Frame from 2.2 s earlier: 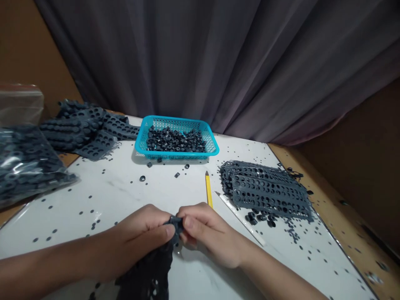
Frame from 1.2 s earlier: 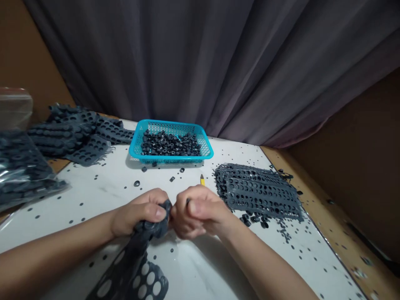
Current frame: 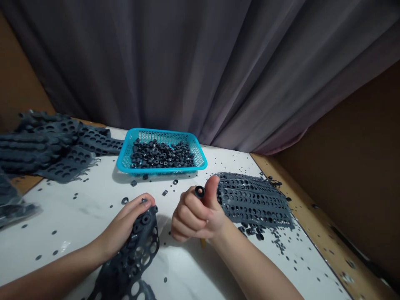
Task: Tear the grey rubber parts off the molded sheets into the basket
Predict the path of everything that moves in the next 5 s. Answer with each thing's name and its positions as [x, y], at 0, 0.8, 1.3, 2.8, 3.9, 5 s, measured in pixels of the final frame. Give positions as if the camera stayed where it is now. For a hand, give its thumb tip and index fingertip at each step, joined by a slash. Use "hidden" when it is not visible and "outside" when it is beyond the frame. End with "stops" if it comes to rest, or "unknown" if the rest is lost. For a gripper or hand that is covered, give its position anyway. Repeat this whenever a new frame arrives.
grey perforated rubber sheet: [132, 258] [134, 247] [132, 248] [119, 261] [121, 264] [122, 264]
small dark rubber ring: [199, 192] [175, 171] hidden hidden hidden hidden
small dark rubber ring: hidden hidden hidden [153, 203] [170, 168] hidden
right hand: [210, 175]/[197, 216] [166, 175]/[167, 175] [179, 164]/[182, 147] [155, 198]/[153, 204] [171, 171]/[168, 167] [179, 183]/[176, 184]

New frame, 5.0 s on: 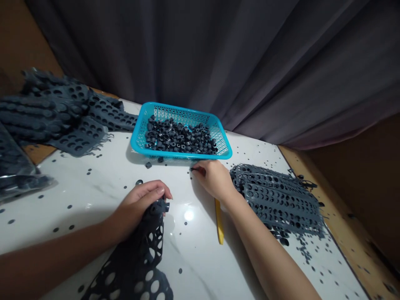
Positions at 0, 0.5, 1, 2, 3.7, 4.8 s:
grey perforated rubber sheet: [138, 257] [134, 260] [134, 259] [129, 270] outside [168, 267]
small dark rubber ring: [194, 169] [169, 192] [167, 190] [227, 133] hidden hidden
left hand: [166, 186]/[167, 198] [169, 189]/[175, 192] [167, 185]/[170, 198] [168, 216]/[183, 212] outside/[203, 231] [173, 230]/[161, 227]
right hand: [197, 171]/[194, 171] [173, 193]/[171, 195] [169, 196]/[164, 186] [228, 139]/[226, 130] [226, 242]/[215, 199] [174, 230]/[191, 229]

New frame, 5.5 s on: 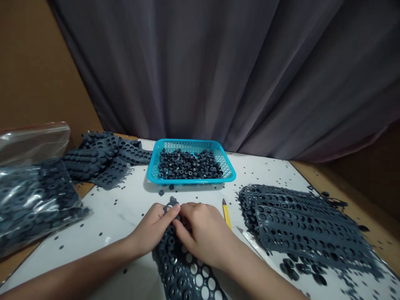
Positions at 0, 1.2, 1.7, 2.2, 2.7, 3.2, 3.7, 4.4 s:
grey perforated rubber sheet: [184, 262] [187, 263] [192, 266] [176, 242] [174, 260] [204, 277] [201, 268] [200, 274]
left hand: [180, 205]/[173, 229] [169, 194]/[168, 205] [171, 202]/[171, 207] outside unknown
right hand: [178, 221]/[180, 224] [186, 196]/[193, 208] [199, 171]/[203, 157] [158, 215]/[164, 212] [165, 208]/[179, 198] [199, 216]/[197, 203] [206, 211]/[203, 202] [209, 242]/[212, 237]

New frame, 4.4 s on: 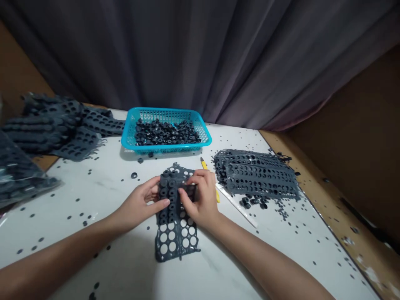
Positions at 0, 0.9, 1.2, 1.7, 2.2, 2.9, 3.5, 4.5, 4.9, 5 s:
grey perforated rubber sheet: [177, 212] [165, 227] [155, 234] [140, 223] [164, 216] [156, 224] [160, 224] [160, 231] [161, 233] [156, 235]
left hand: [170, 197]/[171, 182] [180, 203]/[168, 209] [172, 206]/[170, 210] [158, 203]/[161, 208] [173, 196]/[177, 193] [171, 194]/[171, 210] [163, 194]/[160, 200] [173, 190]/[167, 204] [170, 200]/[162, 215] [171, 202]/[160, 216]
right hand: [184, 190]/[187, 186] [174, 200]/[186, 209] [173, 204]/[187, 209] [180, 189]/[186, 200] [171, 198]/[182, 198] [181, 190]/[191, 197] [184, 190]/[181, 190] [180, 188]/[190, 197] [195, 177]/[201, 188] [198, 175]/[206, 186]

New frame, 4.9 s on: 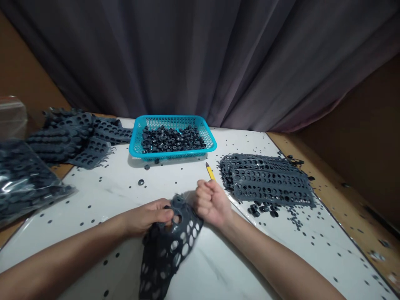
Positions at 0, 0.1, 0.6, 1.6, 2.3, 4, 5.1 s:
grey perforated rubber sheet: [168, 243] [163, 245] [167, 241] hidden [163, 247] [153, 267] [160, 258]
right hand: [200, 185]/[207, 196] [203, 183]/[212, 194] [181, 201]/[189, 207] [203, 195]/[212, 205] [178, 201]/[183, 212] [200, 230]/[217, 240] [181, 136]/[185, 128]

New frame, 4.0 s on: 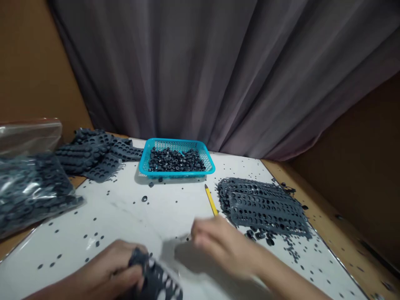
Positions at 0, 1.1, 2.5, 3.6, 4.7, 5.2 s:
grey perforated rubber sheet: [155, 279] [163, 268] [158, 283] [175, 175] [159, 188] [178, 176]
left hand: [140, 258]/[138, 279] [174, 220]/[174, 229] [153, 255]/[129, 278] [181, 147]/[177, 157] [170, 132]/[164, 151] [182, 156]/[185, 158]
right hand: [200, 240]/[214, 253] [185, 158]/[189, 151] [230, 285]/[221, 295] [245, 113]/[218, 141] [208, 130]/[204, 153] [177, 155]/[187, 161]

